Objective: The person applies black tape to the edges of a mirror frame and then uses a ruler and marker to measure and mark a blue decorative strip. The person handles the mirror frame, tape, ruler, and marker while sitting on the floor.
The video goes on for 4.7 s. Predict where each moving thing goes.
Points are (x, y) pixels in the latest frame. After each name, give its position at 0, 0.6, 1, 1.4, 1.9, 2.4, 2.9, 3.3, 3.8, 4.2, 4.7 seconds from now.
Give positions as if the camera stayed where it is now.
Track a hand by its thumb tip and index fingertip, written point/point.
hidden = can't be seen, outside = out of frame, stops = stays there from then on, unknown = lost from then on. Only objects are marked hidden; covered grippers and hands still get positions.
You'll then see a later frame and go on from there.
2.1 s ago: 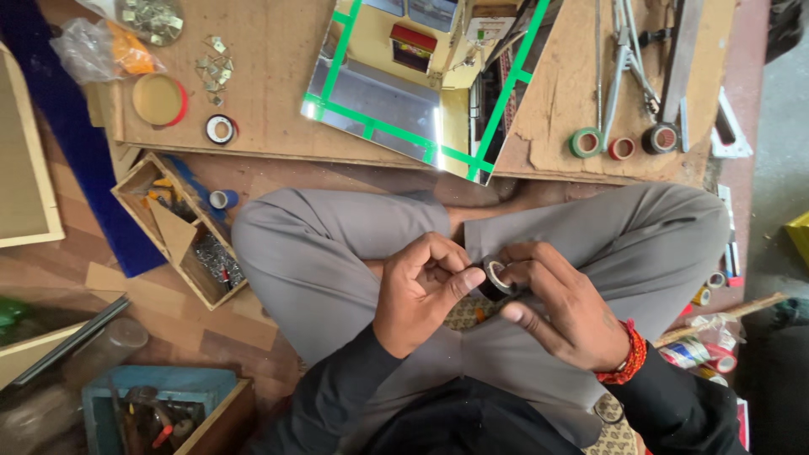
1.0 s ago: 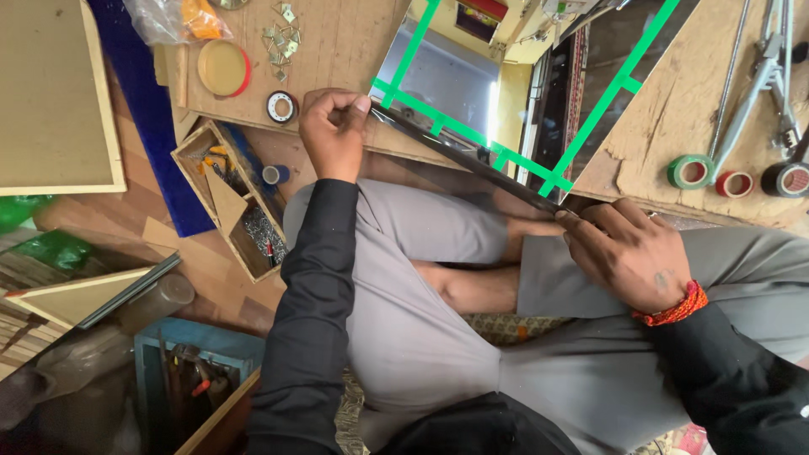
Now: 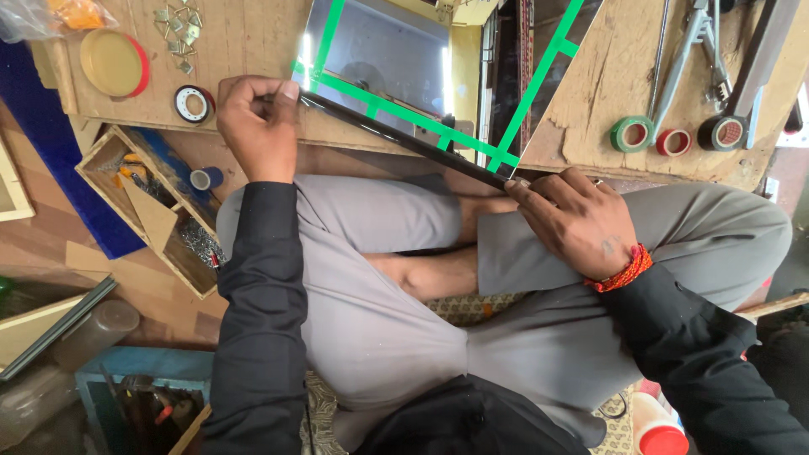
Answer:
arched mirror with green tape border: (442, 61) (442, 61) (442, 61) (442, 61) (465, 11) (437, 12) (437, 37) (430, 58) (384, 62) (339, 48) (309, 42)
left hand: (294, 85)/(281, 90) (310, 84)/(236, 43) (498, 172)/(463, 101) (399, 122)/(364, 62) (364, 134)/(343, 84) (373, 157)/(355, 102) (373, 158)/(360, 102) (348, 154)/(350, 102) (335, 142)/(348, 98) (322, 132)/(339, 88) (296, 123)/(295, 52)
right hand: (528, 207)/(509, 180) (533, 211)/(508, 184) (529, 208)/(508, 185) (526, 210)/(507, 187) (513, 219)/(517, 184) (522, 209)/(522, 179) (508, 180)/(530, 155) (525, 191)/(515, 147) (419, 170)/(408, 143) (363, 163)/(350, 134) (316, 141)/(312, 123)

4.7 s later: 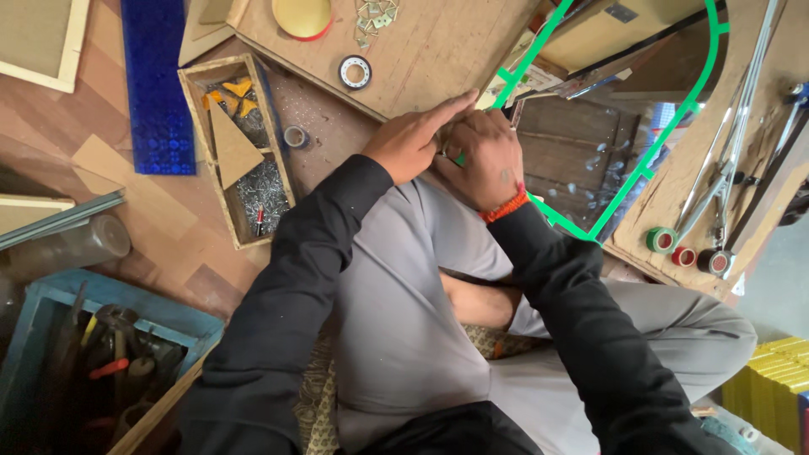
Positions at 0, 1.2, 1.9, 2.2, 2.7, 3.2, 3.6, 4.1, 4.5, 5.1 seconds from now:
arched mirror with green tape border: (597, 99) (597, 107) (603, 112) (596, 117) (585, 123) (589, 115) (599, 114) (586, 110) (647, 107) (630, 212)
roll of glossy black tape: hidden (575, 259) (575, 259) (575, 259) (575, 259) (575, 259) (575, 259) (575, 259) (673, 253) outside
left hand: (428, 138)/(472, 88) (429, 170)/(428, 118) (417, 147)/(424, 111) (447, 146)/(438, 109) (448, 149)/(443, 127) (448, 148)/(451, 126) (445, 144)/(447, 124) (447, 149)/(447, 123) (497, 176)/(501, 120) outside
right hand: (440, 160)/(449, 145) (452, 169)/(472, 146) (432, 151)/(463, 133) (453, 150)/(473, 131) (557, 240)/(578, 206) (568, 249)/(572, 215) (448, 171)/(478, 143) (529, 233)/(520, 226) (631, 203)/(631, 203) (754, 300)/(780, 281)

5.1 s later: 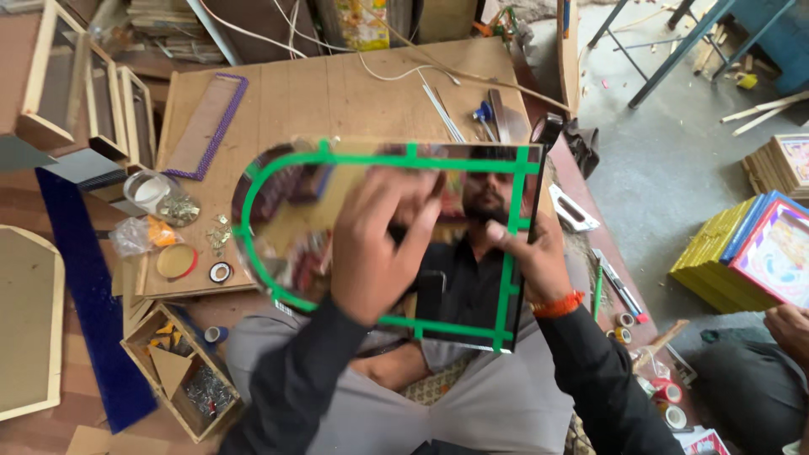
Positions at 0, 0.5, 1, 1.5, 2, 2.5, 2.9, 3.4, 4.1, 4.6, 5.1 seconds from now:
arched mirror with green tape border: (394, 240) (375, 297) (382, 299) (391, 296) (382, 303) (365, 314) (363, 313) (358, 317) (349, 328) stops
roll of glossy black tape: (547, 131) (512, 146) (208, 225) (206, 241) (213, 250) (190, 267) (194, 265) (202, 261) (218, 255) (209, 261) (198, 273)
left hand: (423, 214)/(413, 204) (535, 175)/(500, 164) (257, 225)/(213, 231) (263, 238)/(189, 214) (264, 245)/(186, 225) (264, 249)/(183, 236) (268, 250)/(188, 236) (265, 249)/(185, 236) (266, 251)/(179, 240) (263, 257)/(184, 234) (270, 267)/(192, 244)
right hand: (495, 234)/(502, 213) (467, 280)/(471, 249) (473, 287)/(479, 263) (503, 288)/(509, 277) (526, 284)/(541, 237) (546, 246)/(546, 237) (538, 255)/(540, 239) (506, 252)/(460, 205) (290, 262)/(293, 250) (294, 296)/(273, 251) (499, 259)/(489, 231)

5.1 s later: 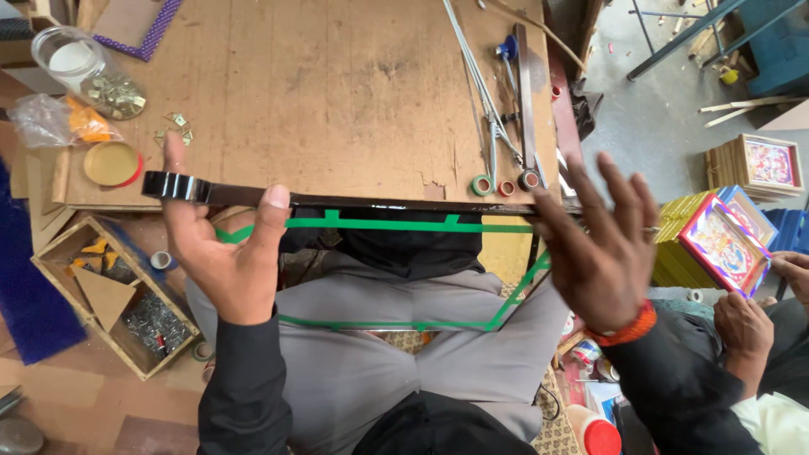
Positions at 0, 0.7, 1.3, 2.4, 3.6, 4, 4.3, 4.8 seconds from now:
arched mirror with green tape border: (373, 268) (383, 270) (353, 277) (329, 295) (398, 228) (459, 251) (513, 258) (458, 266)
roll of glossy black tape: (174, 186) (174, 185) (105, 129) (138, 266) (444, 135) (527, 167) (678, 162) (503, 159)
left hand: (283, 193)/(177, 147) (278, 189)/(163, 154) (150, 139)/(133, 150) (167, 254)/(168, 238) (516, 155)/(503, 103) (601, 166)/(589, 108) (718, 167)/(715, 133) (551, 172)/(536, 163)
right hand: (539, 220)/(539, 189) (436, 210)/(435, 193) (304, 236)/(308, 202) (319, 253)/(322, 227) (511, 241)/(542, 215) (500, 259)/(528, 226) (502, 268)/(529, 237) (493, 276)/(532, 246)

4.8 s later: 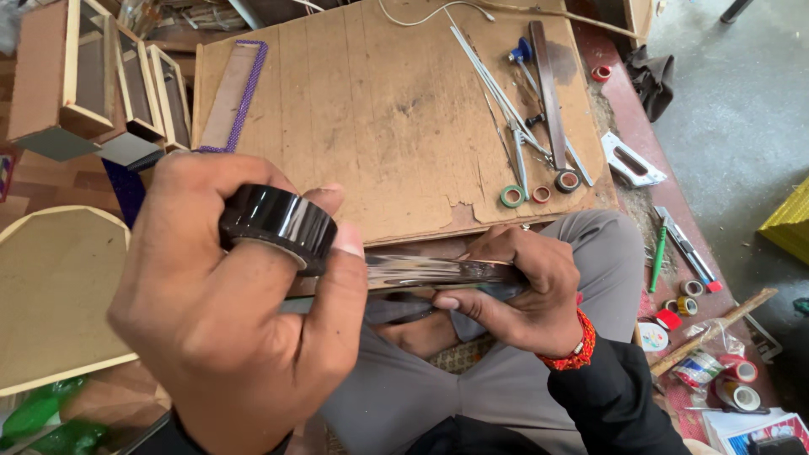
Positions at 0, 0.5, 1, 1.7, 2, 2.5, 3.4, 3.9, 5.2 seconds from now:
arched mirror with green tape border: (404, 293) (410, 291) (387, 299) (392, 297) (385, 296) (384, 301) (437, 275) (346, 307) (351, 270)
roll of glossy black tape: (278, 227) (291, 241) (254, 260) (188, 287) (144, 288) (126, 325) (232, 273) (236, 253) (268, 130)
left hand: (349, 223)/(319, 222) (371, 226)/(330, 216) (325, 254)/(294, 226) (252, 267)/(236, 242) (224, 279)/(186, 233) (223, 288)/(177, 246) (280, 265)/(263, 230) (281, 242)/(256, 209) (310, 136)/(298, 110)
right hand: (444, 299)/(480, 265) (444, 298)/(484, 266) (451, 297)/(488, 267) (470, 284)/(505, 256) (476, 286)/(511, 243) (474, 292)/(507, 261) (493, 271)/(533, 236) (371, 247)/(358, 246) (417, 217)/(413, 170)

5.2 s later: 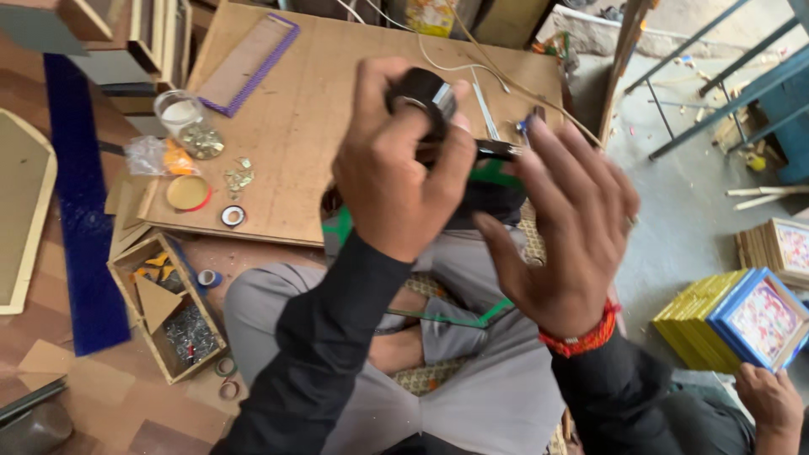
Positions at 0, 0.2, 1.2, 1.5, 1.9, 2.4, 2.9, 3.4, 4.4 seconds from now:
arched mirror with green tape border: (442, 246) (420, 259) (400, 256) (410, 256) (412, 257) (350, 259) (376, 267) (383, 271) (413, 274)
roll of glossy black tape: (422, 102) (411, 110) (248, 154) (266, 187) (266, 191) (285, 212) (202, 191) (274, 236) (276, 241)
left hand: (461, 120)/(458, 96) (449, 124)/(441, 109) (279, 156)/(285, 152) (297, 176)/(299, 165) (298, 184)/(299, 175) (313, 198)/(321, 176) (233, 186)/(241, 172) (298, 221)/(304, 209) (300, 227)/(302, 211)
right hand: (502, 218)/(547, 174) (447, 175)/(457, 107) (448, 212)/(489, 174) (461, 222)/(504, 175) (476, 234)/(503, 177) (425, 252)/(407, 171) (409, 252)/(429, 184) (419, 254)/(438, 203) (459, 238)/(486, 197)

